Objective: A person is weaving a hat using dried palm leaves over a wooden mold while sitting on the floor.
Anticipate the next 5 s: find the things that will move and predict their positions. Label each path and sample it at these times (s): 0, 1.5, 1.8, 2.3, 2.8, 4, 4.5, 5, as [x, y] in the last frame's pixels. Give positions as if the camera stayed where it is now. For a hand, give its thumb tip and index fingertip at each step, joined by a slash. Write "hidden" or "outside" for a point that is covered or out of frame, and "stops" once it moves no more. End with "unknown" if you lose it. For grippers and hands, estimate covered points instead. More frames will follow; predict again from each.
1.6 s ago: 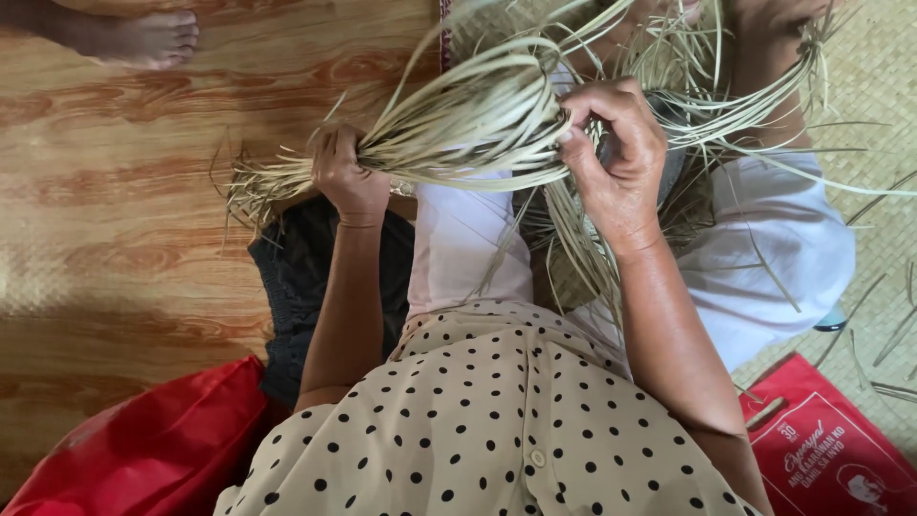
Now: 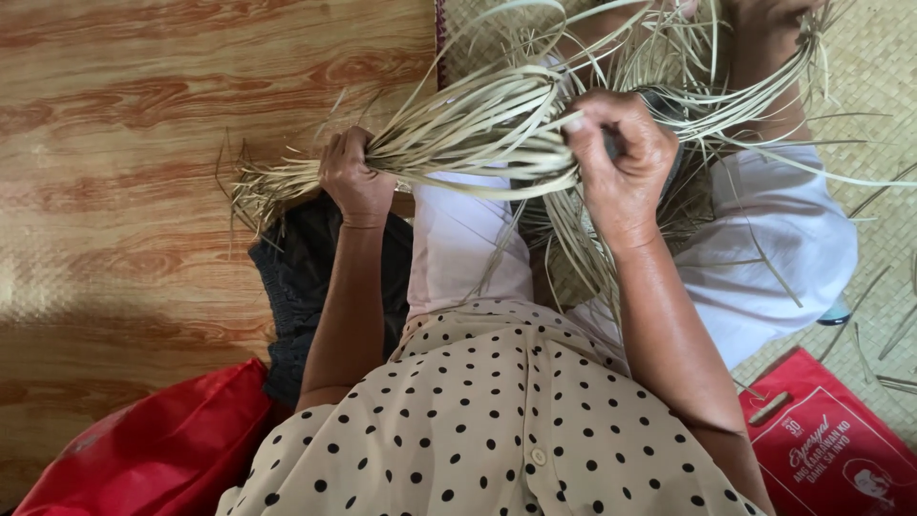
tied bundle of dried palm strips: [411, 149] [345, 228] stops
single dried palm strip: hidden [652, 260] [609, 247] [604, 143] [665, 204] hidden [629, 142] [560, 144]
left hand: [384, 138]/[373, 149] [629, 263]/[656, 251] [531, 235]/[551, 224] [321, 132]/[334, 121] [565, 220]/[581, 196] [439, 175]/[439, 168] [508, 193]/[523, 186] [443, 184]/[456, 185]
right hand: [567, 118]/[574, 118] [665, 282]/[647, 266] [700, 271]/[686, 280] unknown

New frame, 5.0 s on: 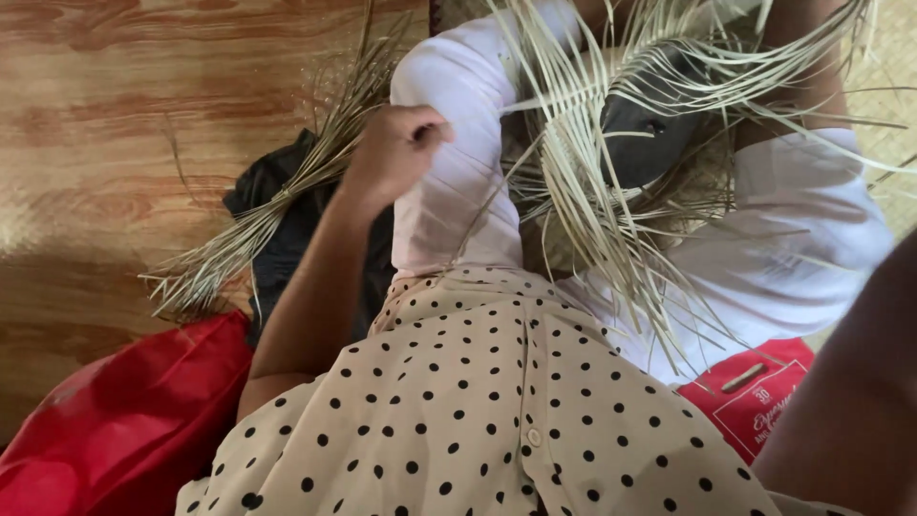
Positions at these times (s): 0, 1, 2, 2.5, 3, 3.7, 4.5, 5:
single dried palm strip: [573, 95] [607, 69] hidden [620, 171] [644, 109] [540, 120] [486, 139] [566, 119]
left hand: [439, 135]/[453, 137] [554, 126]/[570, 88] [373, 137]/[376, 128] [583, 165]/[586, 167] [567, 140]/[571, 112] [494, 150]/[494, 158] [389, 182]/[397, 189] [536, 136]/[542, 126]

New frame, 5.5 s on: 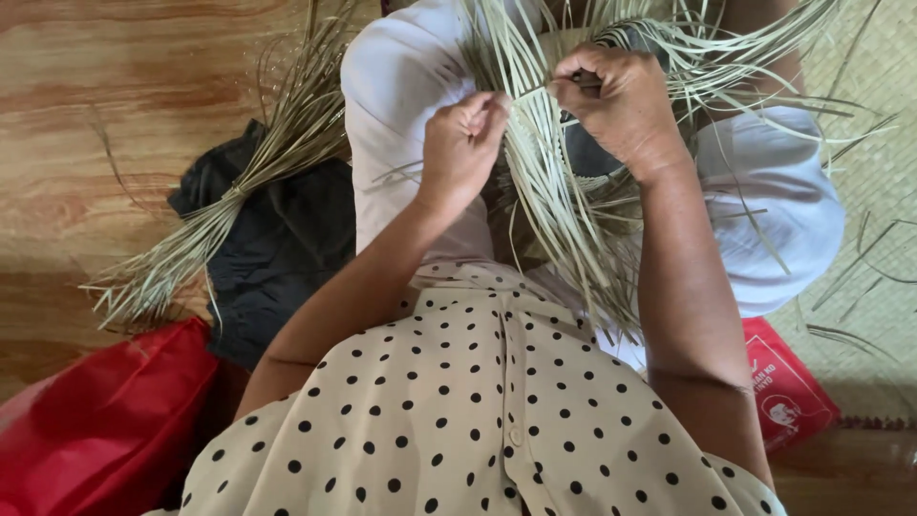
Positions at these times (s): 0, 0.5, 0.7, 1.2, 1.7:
single dried palm strip: [533, 92] [582, 72] [582, 81] [596, 91] [585, 85]
left hand: [508, 112]/[511, 102] [513, 108]/[515, 103] [523, 105]/[524, 98] [534, 111]/[539, 106] [530, 109]/[528, 105]
right hand: [562, 89]/[554, 82] [716, 26]/[736, 8] [720, 87]/[729, 78] [642, 112]/[633, 124] [641, 122]/[630, 130]

